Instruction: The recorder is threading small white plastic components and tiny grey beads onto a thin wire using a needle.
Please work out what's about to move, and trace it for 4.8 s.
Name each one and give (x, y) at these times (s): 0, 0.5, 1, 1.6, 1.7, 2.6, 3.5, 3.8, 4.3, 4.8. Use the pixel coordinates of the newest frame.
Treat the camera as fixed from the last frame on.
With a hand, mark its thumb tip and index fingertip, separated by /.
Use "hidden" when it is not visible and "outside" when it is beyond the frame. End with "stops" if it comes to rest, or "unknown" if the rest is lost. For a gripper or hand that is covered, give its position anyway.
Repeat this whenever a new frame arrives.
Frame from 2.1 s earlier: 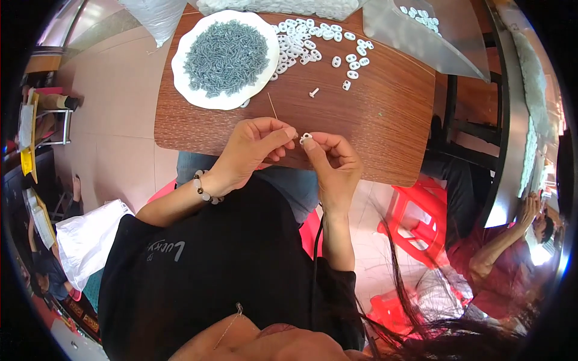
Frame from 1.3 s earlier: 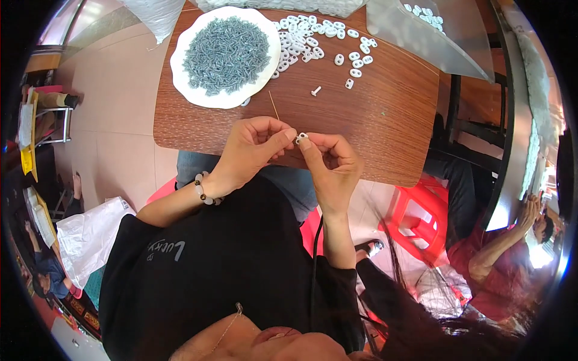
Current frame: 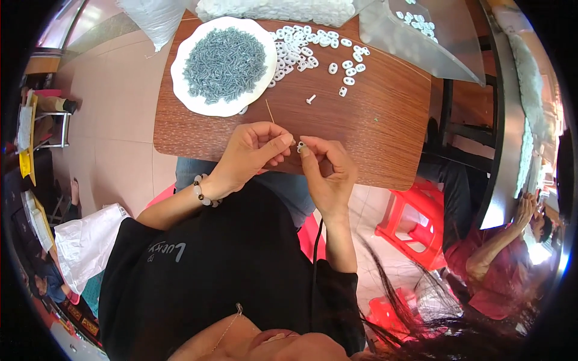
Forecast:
left hand: (288, 138)/(291, 143) (293, 131)/(297, 132) (291, 134)/(299, 134) (290, 140)/(294, 142) stops

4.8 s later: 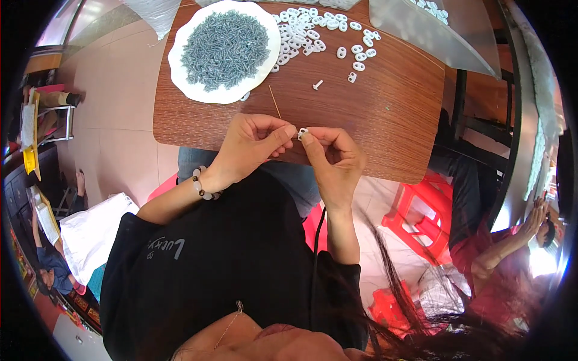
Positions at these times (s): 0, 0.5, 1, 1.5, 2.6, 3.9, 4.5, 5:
small white plastic two-hole insert: (303, 134) (301, 134) (297, 135) (301, 131) (326, 124) (304, 117) (302, 123) (299, 125)
left hand: (291, 132)/(295, 132) (292, 132)/(293, 134) (292, 133)/(294, 135) (286, 121)/(295, 132) (214, 64)/(209, 65) (283, 113)/(281, 119) (289, 120)/(284, 124) (289, 122)/(283, 125)
right hand: (307, 139)/(310, 133) (306, 138)/(308, 133) (301, 140)/(303, 135) (307, 135)/(307, 130) (330, 128)/(333, 118) (310, 122)/(312, 113) (309, 127)/(310, 120) (306, 128)/(307, 121)

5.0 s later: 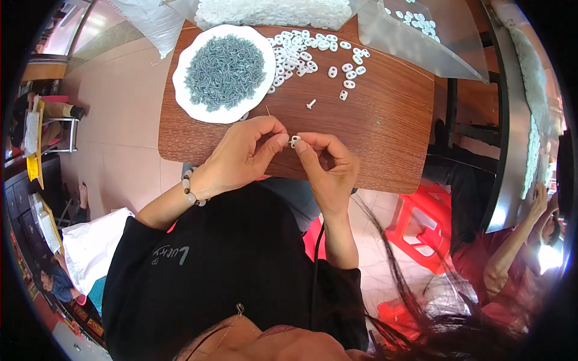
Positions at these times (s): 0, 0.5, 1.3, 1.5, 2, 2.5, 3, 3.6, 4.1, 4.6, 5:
small white plastic two-hole insert: (294, 142) (292, 141) (296, 139) (293, 141) (291, 143) (297, 137) (298, 133) (301, 145) (302, 162) (307, 166) (302, 157)
tiny grey spring: (289, 142) hidden hidden hidden hidden hidden hidden (297, 133) hidden hidden hidden
left hand: (285, 139)/(280, 142) (283, 138)/(280, 140) (285, 137)/(282, 142) (285, 137)/(281, 143) (282, 139)/(276, 141) (283, 126)/(288, 142) (290, 131)/(293, 136) (292, 133)/(297, 136) (303, 148)/(309, 150) (302, 151)/(305, 150) (298, 145)/(298, 144)
right hand: (301, 145)/(302, 138) (299, 144)/(300, 137) (301, 144)/(302, 137) (301, 144)/(301, 138) (296, 145)/(297, 141) (302, 140)/(302, 135) (303, 136)/(302, 128) (307, 145)/(303, 142) (310, 157)/(304, 155) (311, 156)/(305, 157) (307, 152)/(299, 151)

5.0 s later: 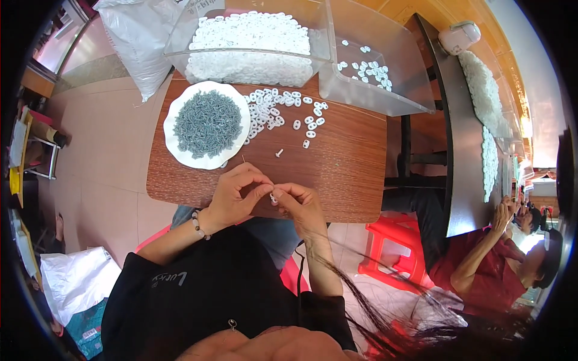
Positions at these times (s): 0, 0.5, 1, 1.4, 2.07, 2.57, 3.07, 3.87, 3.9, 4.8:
small white plastic two-hole insert: (274, 197) (278, 185) (274, 188) (272, 187) (270, 189) (269, 188) (273, 184) (272, 183) (272, 183) (283, 180)
tiny grey spring: hidden hidden (268, 186) (269, 187) hidden hidden (267, 184) hidden hidden (278, 178)
left hand: (270, 186)/(270, 186) (264, 179)/(266, 183) (264, 182)/(264, 189) (264, 183)/(263, 190) (266, 185)/(265, 189) (263, 184)/(266, 190) (252, 174)/(268, 183) (265, 183)/(268, 183) (266, 184)/(269, 183) (263, 176)/(275, 180)
right hand: (277, 193)/(271, 192) (282, 187)/(283, 183) (279, 189)/(278, 187) (278, 189)/(278, 187) (275, 191)/(276, 189) (275, 189)/(275, 187) (278, 186)/(277, 184) (278, 186)/(277, 184) (278, 186)/(277, 185) (288, 181)/(287, 178)

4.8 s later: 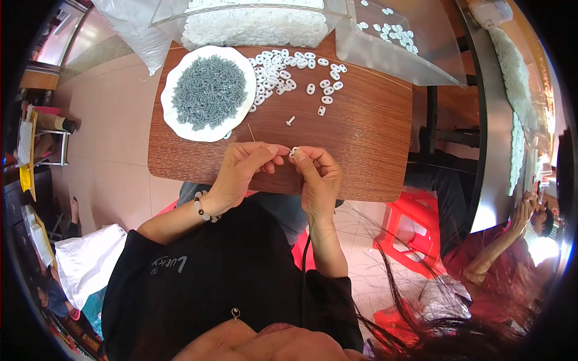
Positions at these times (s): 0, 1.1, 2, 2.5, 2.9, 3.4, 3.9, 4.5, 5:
small white plastic two-hole insert: (294, 153) (337, 165) (316, 158) (298, 163) (295, 164) (290, 165) (293, 182) (292, 194) (291, 205)
white oval two-hole plastic shell: (327, 99) hidden (286, 140) (282, 154) (282, 155) (283, 164) (288, 179) (288, 191) (286, 203)
tiny grey spring: (288, 150) (333, 162) (310, 154) (291, 160) (289, 160) hidden hidden hidden hidden
left hand: (270, 149)/(285, 153) (332, 118)/(329, 104) (281, 136)/(289, 135) (275, 149)/(285, 148) (275, 152)/(285, 149) (279, 163)/(285, 159) (280, 174)/(287, 177) (285, 186)/(292, 191) (284, 204)/(288, 204)
right hand: (300, 153)/(298, 150) (342, 168)/(342, 164) (322, 160)/(321, 155) (304, 166)/(305, 164) (300, 166)/(302, 164) (295, 168)/(297, 166) (293, 188)/(298, 170) (294, 206)/(281, 172) (289, 216)/(280, 184)

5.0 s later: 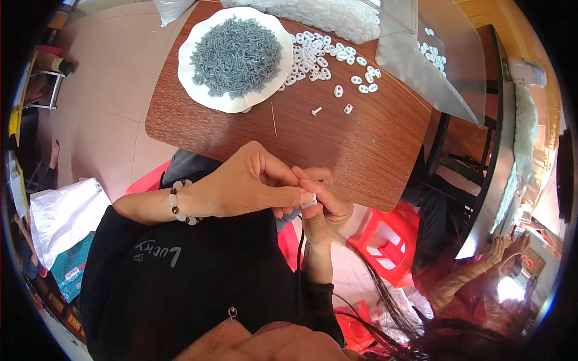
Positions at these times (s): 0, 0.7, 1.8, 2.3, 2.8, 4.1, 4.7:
small white plastic two-hole insert: (310, 202) hidden (328, 160) hidden hidden hidden hidden
white oval two-hole plastic shell: (308, 200) (305, 210) (326, 157) hidden hidden hidden hidden
left hand: (304, 201)/(305, 201) (303, 211)/(303, 216) (324, 150)/(317, 164) (288, 154)/(296, 159) (286, 156)/(291, 159) (224, 73)/(226, 59) (238, 56)/(234, 54)
right hand: (308, 214)/(300, 178) (300, 221)/(298, 190) (314, 175)/(319, 140) (456, 74)/(467, 75) (337, 89)/(339, 81) (331, 154)/(328, 151) (319, 152)/(323, 148)

